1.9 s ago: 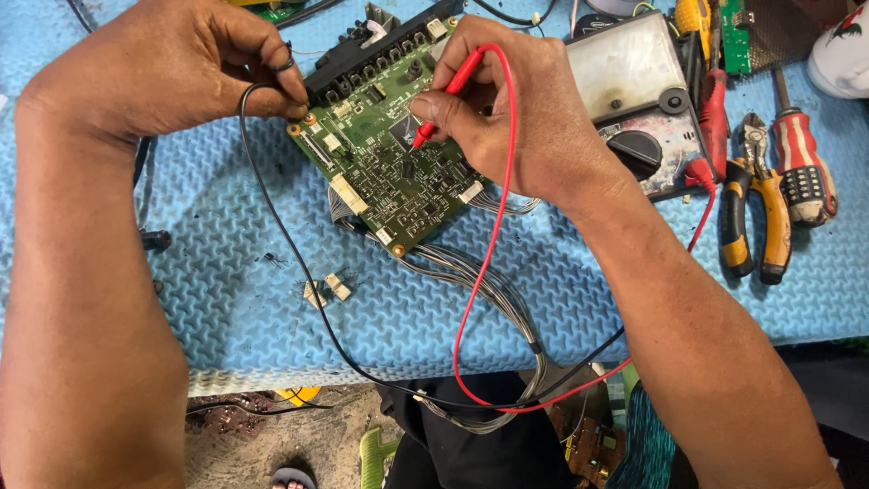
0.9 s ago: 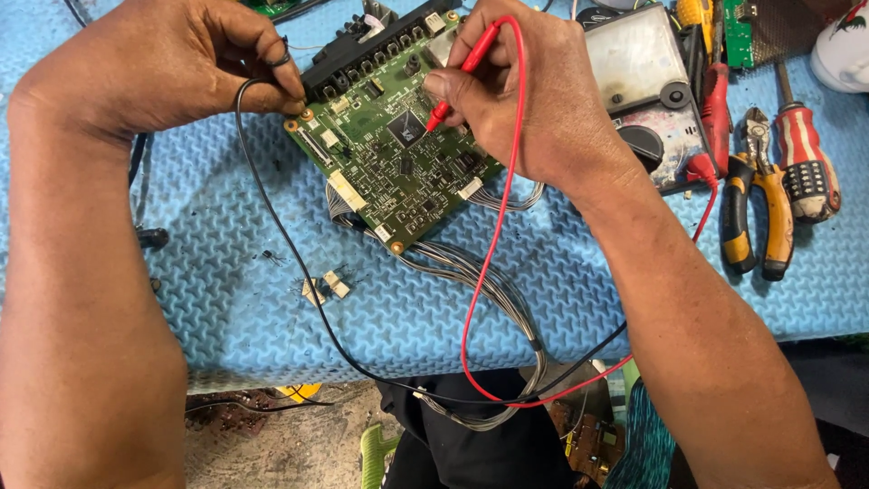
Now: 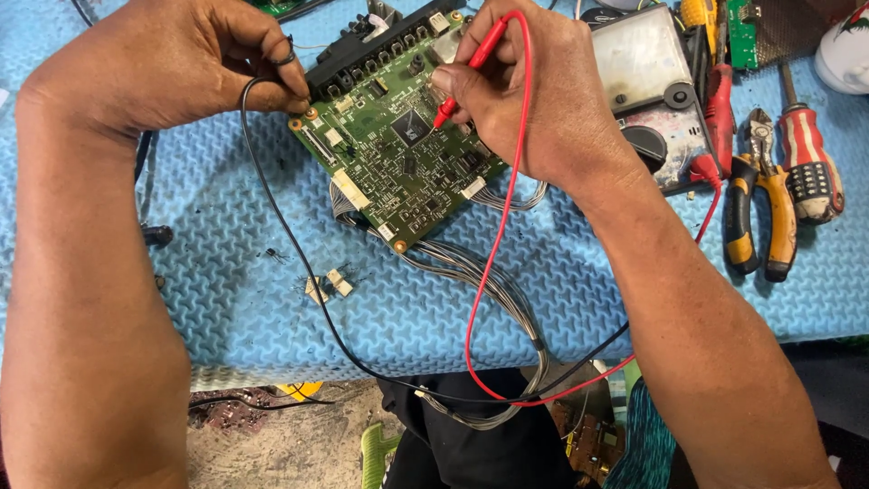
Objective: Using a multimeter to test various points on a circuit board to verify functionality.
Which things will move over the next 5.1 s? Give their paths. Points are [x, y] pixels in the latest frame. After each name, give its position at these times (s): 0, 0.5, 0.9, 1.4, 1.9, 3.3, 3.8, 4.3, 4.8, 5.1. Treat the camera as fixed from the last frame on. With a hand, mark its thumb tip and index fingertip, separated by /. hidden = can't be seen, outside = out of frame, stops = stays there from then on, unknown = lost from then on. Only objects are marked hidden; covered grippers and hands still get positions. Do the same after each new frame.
red multimeter probe: [471, 69] [472, 69] [472, 68] [472, 70] [468, 55] [437, 73] [451, 62] [453, 60] [422, 105] [421, 104]
right hand: [436, 72]/[465, 61] [437, 70]/[466, 64] [436, 72]/[465, 61] [434, 73]/[464, 64] [437, 48]/[463, 42] [415, 72]/[434, 64] [428, 61]/[449, 55] [430, 58]/[450, 52] [395, 108]/[415, 96] [394, 107]/[414, 95]

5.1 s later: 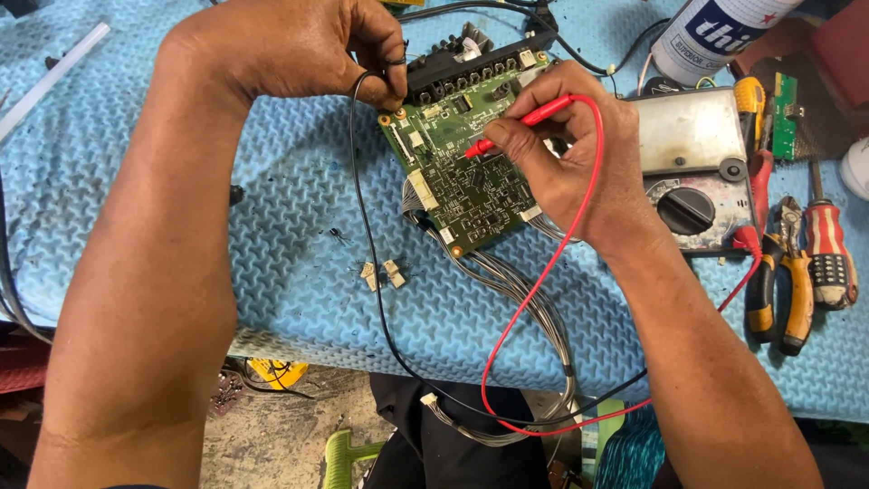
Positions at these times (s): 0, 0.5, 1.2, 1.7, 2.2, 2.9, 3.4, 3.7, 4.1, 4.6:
red multimeter probe: [519, 126] [514, 129] [513, 128] [512, 129] [514, 127] [501, 137] stops
right hand: [491, 123]/[517, 117] [482, 129]/[512, 122] [484, 131]/[511, 121] [484, 131]/[512, 123] [487, 130]/[511, 122] [474, 147]/[497, 131] [473, 145]/[496, 131] [474, 144]/[493, 130] [480, 137]/[501, 124] [475, 140]/[495, 129]

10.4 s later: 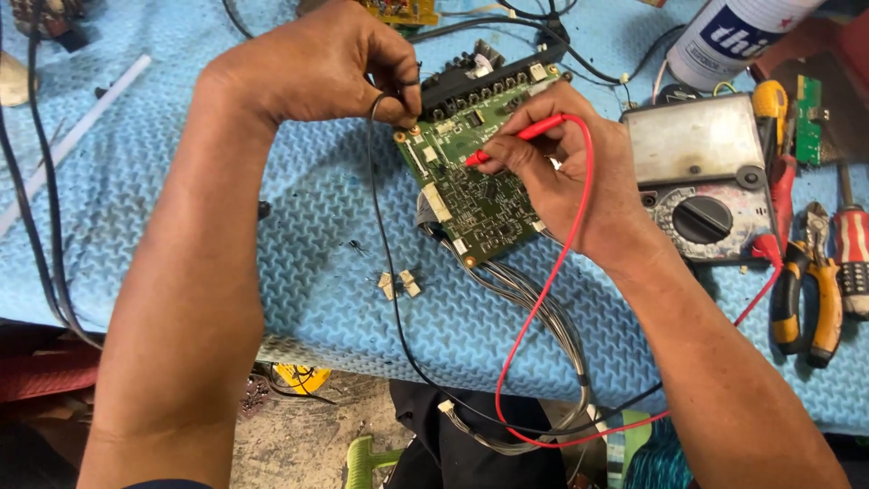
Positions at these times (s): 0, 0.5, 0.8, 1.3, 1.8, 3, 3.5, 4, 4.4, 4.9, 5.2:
red multimeter probe: [515, 140] [511, 137] [509, 138] [509, 139] [507, 140] hidden hidden hidden [579, 202] [536, 227] [529, 233]
left hand: [398, 122]/[411, 115] [401, 119]/[413, 114] [398, 117]/[411, 114] [399, 119]/[411, 114] [399, 119]/[410, 115] [411, 107]/[420, 105] [396, 112]/[407, 107] [404, 119]/[412, 113] stops
right hand: [491, 143]/[509, 135] [489, 143]/[502, 130] [489, 144]/[504, 132] [488, 145]/[506, 134] [487, 145]/[505, 134] [455, 427]/[514, 372] unknown

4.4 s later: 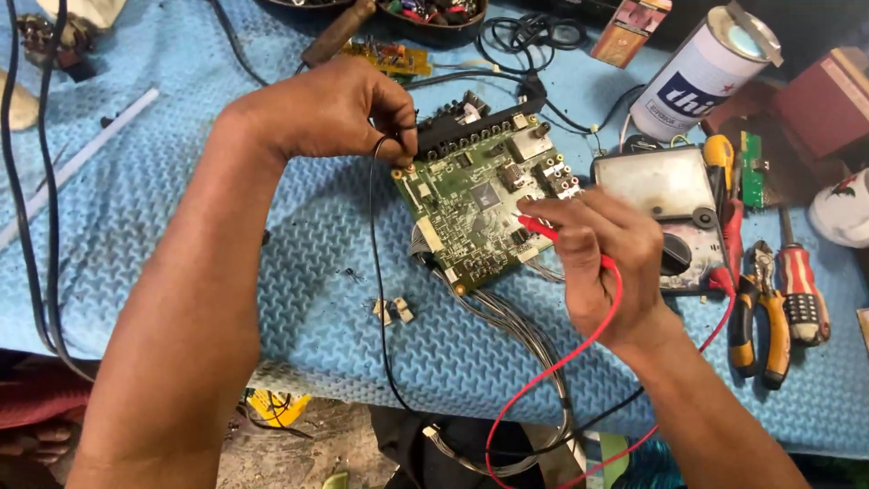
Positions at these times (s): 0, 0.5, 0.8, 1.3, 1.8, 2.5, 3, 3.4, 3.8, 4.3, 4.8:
red multimeter probe: [562, 239] [524, 260] [518, 266] [515, 269] [512, 272] [512, 263] stops
right hand: [578, 232]/[523, 209] [491, 262]/[491, 238] [491, 257]/[485, 243] [485, 261]/[479, 257] [481, 261]/[476, 261] [480, 256]/[476, 250] stops

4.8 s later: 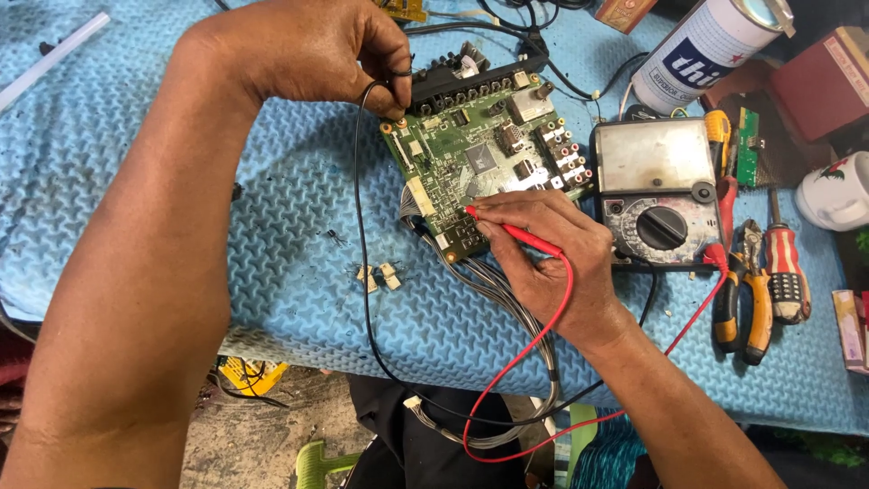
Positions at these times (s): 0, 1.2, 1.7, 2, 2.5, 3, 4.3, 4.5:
red multimeter probe: [515, 232] [560, 233] [550, 254] [560, 253] [593, 232] [591, 227] [578, 226] [581, 229]
black multimeter probe: [395, 83] [516, 181] [524, 203] [530, 206] [558, 188] [556, 189] [540, 189] [542, 192]
left hand: [387, 113]/[402, 109] [523, 198]/[542, 192] [528, 216]/[539, 212] [531, 173]/[545, 67] outside [637, 479]/outside outside outside/[652, 459]
right hand: [481, 221]/[476, 219] [524, 204]/[532, 185] [522, 218]/[526, 216] [528, 211]/[526, 215] [551, 196]/[548, 203] [545, 196]/[549, 207] [524, 202]/[529, 207] [526, 202]/[533, 209]

